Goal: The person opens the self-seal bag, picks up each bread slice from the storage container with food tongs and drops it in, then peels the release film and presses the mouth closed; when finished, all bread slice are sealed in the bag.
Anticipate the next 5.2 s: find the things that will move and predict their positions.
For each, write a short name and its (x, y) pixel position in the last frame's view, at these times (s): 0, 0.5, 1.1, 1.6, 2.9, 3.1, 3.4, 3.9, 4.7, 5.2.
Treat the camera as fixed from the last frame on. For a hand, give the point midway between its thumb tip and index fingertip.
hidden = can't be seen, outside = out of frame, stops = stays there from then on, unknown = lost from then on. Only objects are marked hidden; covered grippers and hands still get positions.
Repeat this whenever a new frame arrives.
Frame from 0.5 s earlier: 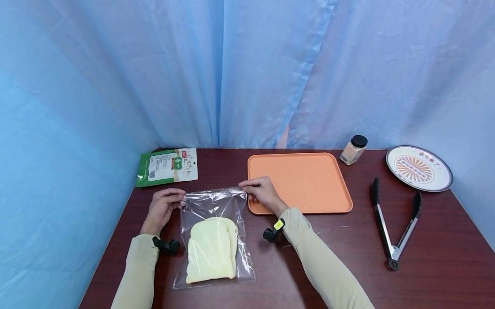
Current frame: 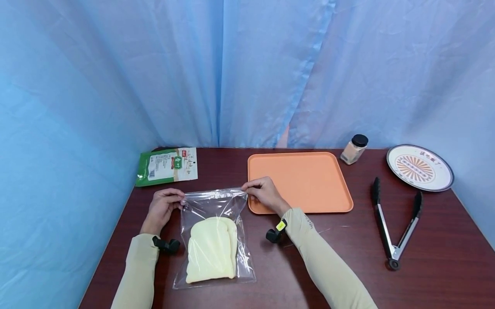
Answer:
right hand: (247, 189) (247, 188) (245, 187) (246, 188) (246, 186) (246, 187) (244, 189) (248, 186) (232, 182) (196, 192)

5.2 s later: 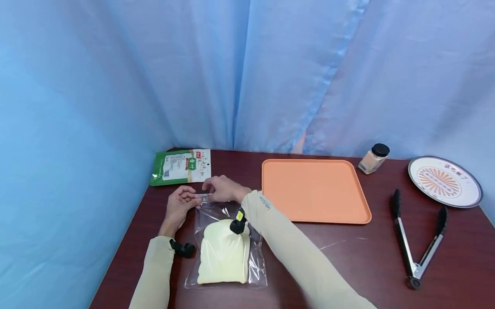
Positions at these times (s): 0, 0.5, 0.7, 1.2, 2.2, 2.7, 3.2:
right hand: (209, 194) (206, 195) (212, 194) (223, 193) (245, 189) (256, 186) (261, 186)

